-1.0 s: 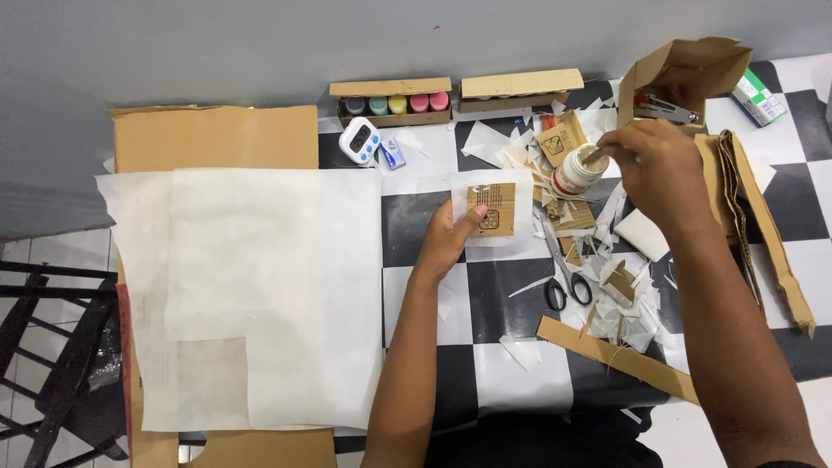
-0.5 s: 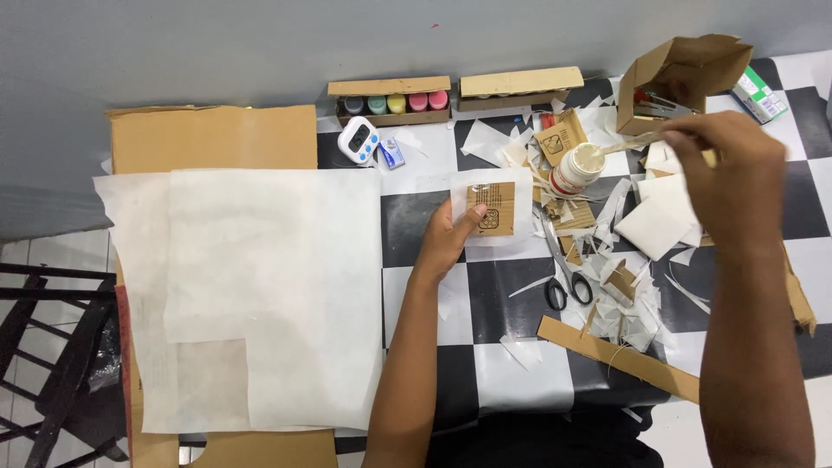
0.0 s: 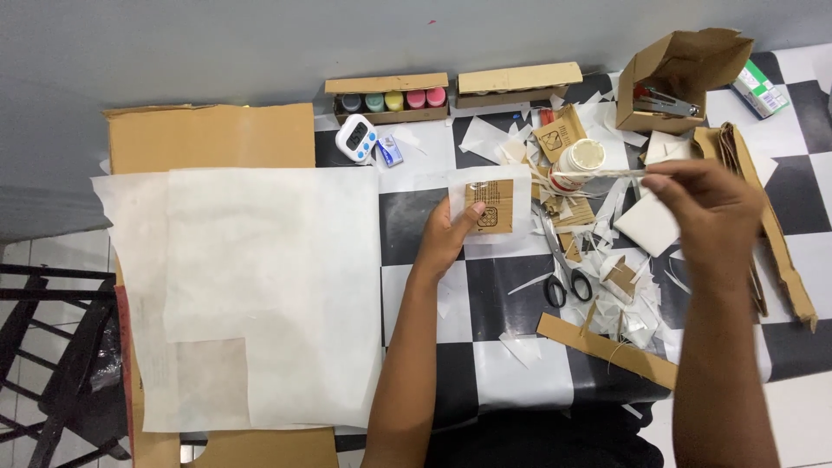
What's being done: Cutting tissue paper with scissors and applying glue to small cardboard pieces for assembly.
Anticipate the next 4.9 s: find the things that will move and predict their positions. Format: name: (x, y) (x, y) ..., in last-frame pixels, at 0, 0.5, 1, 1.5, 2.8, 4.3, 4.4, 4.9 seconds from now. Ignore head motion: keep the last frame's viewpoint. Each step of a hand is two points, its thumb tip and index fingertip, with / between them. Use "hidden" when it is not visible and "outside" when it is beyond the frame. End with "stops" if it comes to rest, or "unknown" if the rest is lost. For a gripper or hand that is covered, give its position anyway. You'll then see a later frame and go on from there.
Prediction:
wooden glue applicator stick: (601, 173) (518, 193) (512, 192) (508, 192) (531, 190) (527, 191) (526, 193) (537, 174)
right hand: (647, 176)/(652, 172) (547, 197)/(551, 192) (540, 196)/(540, 191) (539, 195)/(539, 192) (555, 194)/(556, 191) (558, 197)/(562, 187) (558, 198)/(562, 186) (563, 182)/(567, 171)

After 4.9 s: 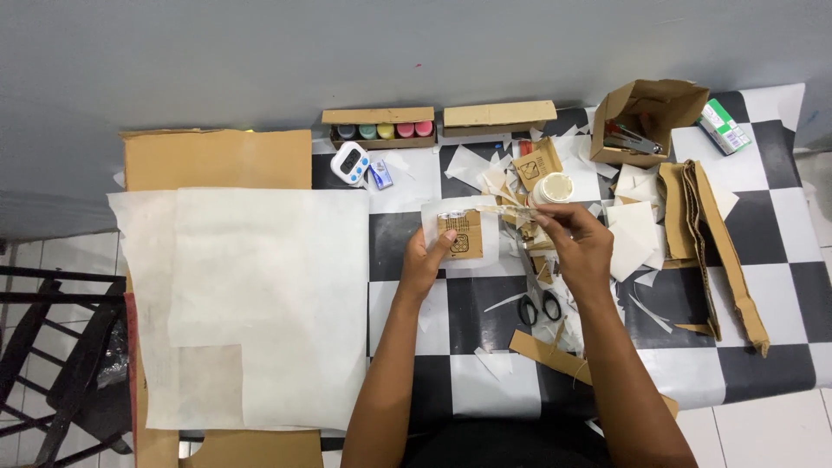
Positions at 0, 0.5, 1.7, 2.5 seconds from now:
wooden glue applicator stick: (511, 209) (500, 214) (484, 215) (595, 192)
right hand: (533, 218)/(537, 208) (527, 221)/(531, 209) (508, 225)/(510, 214) (626, 193)/(629, 194)

